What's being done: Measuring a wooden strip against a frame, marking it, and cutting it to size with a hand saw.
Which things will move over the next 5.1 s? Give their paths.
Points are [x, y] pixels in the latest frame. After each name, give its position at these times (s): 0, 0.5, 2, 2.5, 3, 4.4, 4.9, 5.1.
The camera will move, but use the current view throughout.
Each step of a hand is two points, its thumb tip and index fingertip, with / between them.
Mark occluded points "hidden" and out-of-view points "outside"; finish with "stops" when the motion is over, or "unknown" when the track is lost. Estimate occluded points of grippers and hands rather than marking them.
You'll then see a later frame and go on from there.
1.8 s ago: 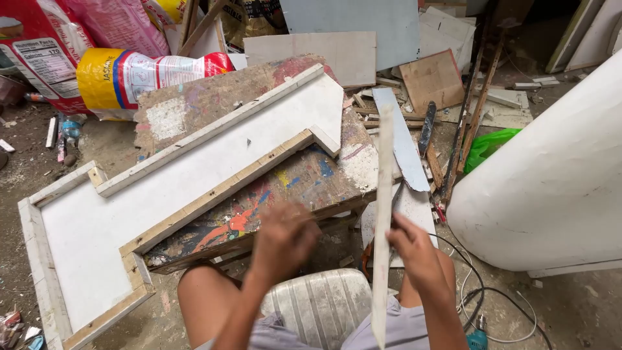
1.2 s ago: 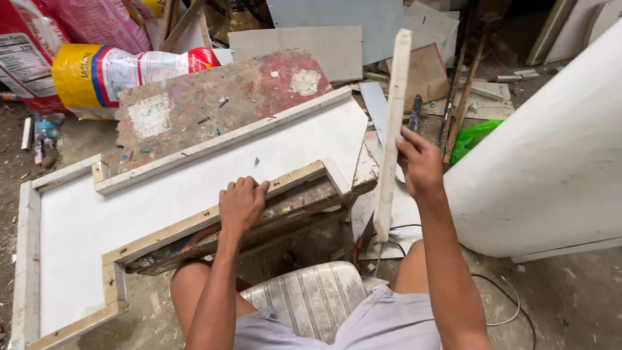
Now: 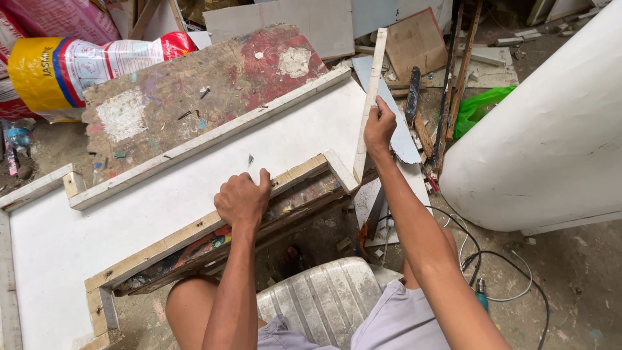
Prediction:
left hand: [262, 174]/[251, 191] [262, 174]/[251, 191] [265, 174]/[256, 196] [370, 157]/[351, 143] [371, 160]/[356, 139] [366, 160]/[353, 146] [365, 157]/[349, 155] [367, 157]/[351, 157]
right hand: [374, 108]/[377, 95] [368, 111]/[368, 99] [357, 115]/[368, 106] [348, 243]/[353, 247] stops

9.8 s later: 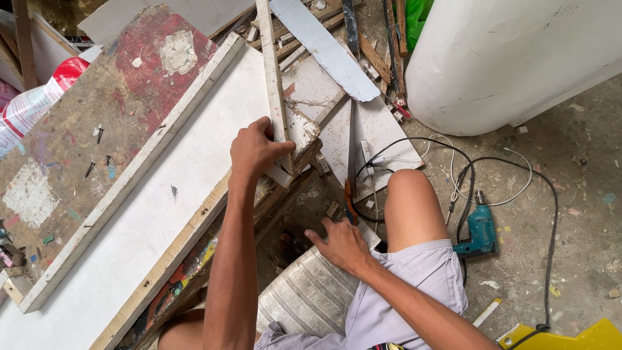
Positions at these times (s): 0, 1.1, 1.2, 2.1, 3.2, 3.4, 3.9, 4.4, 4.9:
left hand: [291, 147]/[275, 144] [297, 149]/[275, 145] [297, 148]/[275, 145] [295, 149]/[275, 144] [296, 149]/[275, 142] [297, 149]/[275, 144] [297, 148]/[275, 143] [299, 148]/[273, 125] [292, 147]/[274, 121]

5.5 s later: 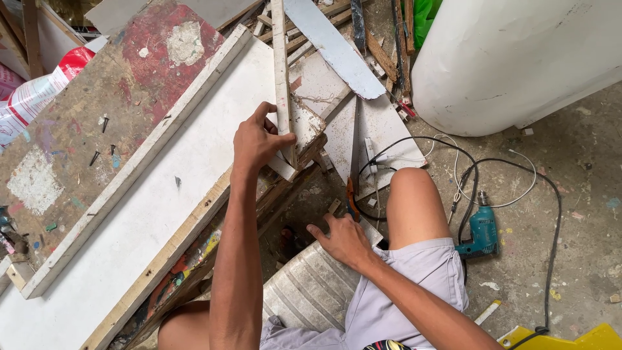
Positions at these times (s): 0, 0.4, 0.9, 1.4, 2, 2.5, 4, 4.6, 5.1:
left hand: [293, 139]/[278, 114] [292, 140]/[280, 115] [295, 141]/[280, 116] [294, 141]/[280, 116] [294, 140]/[279, 115] [294, 140]/[280, 115] [296, 139]/[279, 132] stops
right hand: [309, 227]/[325, 223] [309, 226]/[325, 222] [309, 227]/[324, 223] [309, 226]/[325, 221] [309, 226]/[325, 221] [309, 225]/[324, 221] [309, 226]/[324, 222] [308, 225]/[322, 224] [290, 156]/[298, 170]

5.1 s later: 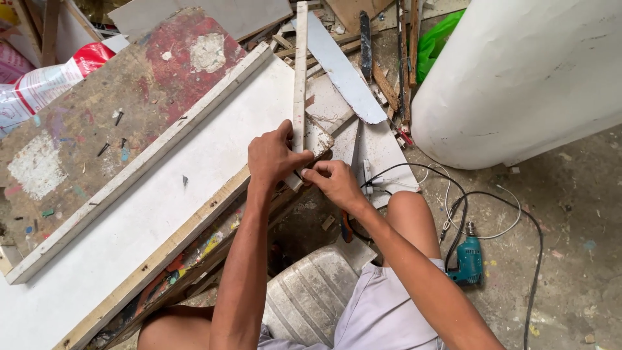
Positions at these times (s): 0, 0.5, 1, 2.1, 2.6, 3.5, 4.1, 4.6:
white wooden strip: [300, 89] [300, 90] [299, 90] [302, 91] [316, 79] [355, 30] [220, 135] [216, 153]
hand saw with orange handle: [354, 173] [354, 173] [354, 173] [354, 173] [355, 176] [360, 146] [357, 93] [319, 98]
left hand: [310, 155]/[290, 145] [310, 155]/[290, 145] [312, 154]/[290, 144] [279, 136]/[296, 105] [319, 121]/[334, 118] [398, 33]/[404, 18] [315, 127]/[302, 122] [301, 117]/[292, 134]
right hand: [301, 166]/[306, 181] [298, 172]/[308, 182] [302, 169]/[307, 181] [354, 179]/[350, 185] [343, 228]/[353, 231] [358, 190]/[367, 201] [392, 206]/[395, 210] [365, 195]/[365, 197]

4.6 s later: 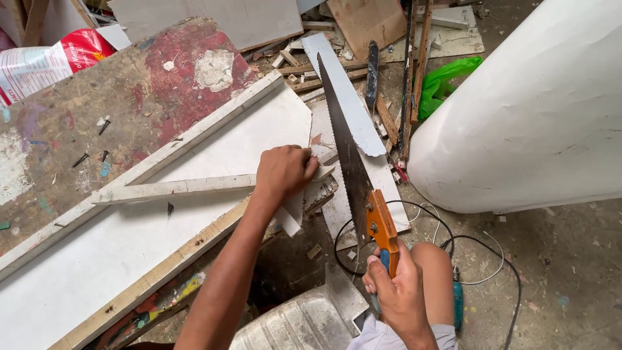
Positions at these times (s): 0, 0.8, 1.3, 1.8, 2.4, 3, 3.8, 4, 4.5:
hand saw with orange handle: [358, 180] [332, 192] [337, 199] [332, 198] [328, 202] [297, 163] [294, 159] [299, 161] [302, 171]
right hand: [374, 256]/[373, 257] [360, 263]/[360, 262] [368, 270]/[368, 273] [369, 268]/[367, 266] [370, 266]/[369, 266] [351, 220]/[347, 221] [349, 217]/[344, 211] [350, 222]/[346, 216] [354, 239]/[352, 243]

